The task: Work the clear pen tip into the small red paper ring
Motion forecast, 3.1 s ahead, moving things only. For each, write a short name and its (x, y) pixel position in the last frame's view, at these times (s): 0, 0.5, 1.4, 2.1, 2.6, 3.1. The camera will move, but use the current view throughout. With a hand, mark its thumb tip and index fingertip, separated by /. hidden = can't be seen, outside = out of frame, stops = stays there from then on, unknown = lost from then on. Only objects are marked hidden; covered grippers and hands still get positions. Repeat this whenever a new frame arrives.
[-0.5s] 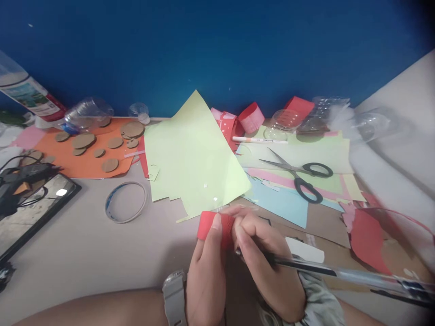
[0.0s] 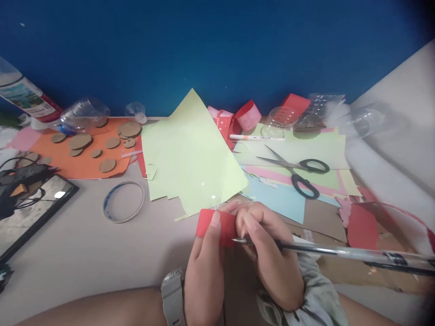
clear pen with black cap: (336, 253) (344, 247) (331, 236) (316, 227) (324, 233) (323, 229)
right hand: (242, 208)/(250, 243) (252, 201)/(254, 234) (247, 191)/(253, 222) (249, 188)/(250, 217) (240, 190)/(250, 220) (241, 191)/(248, 219)

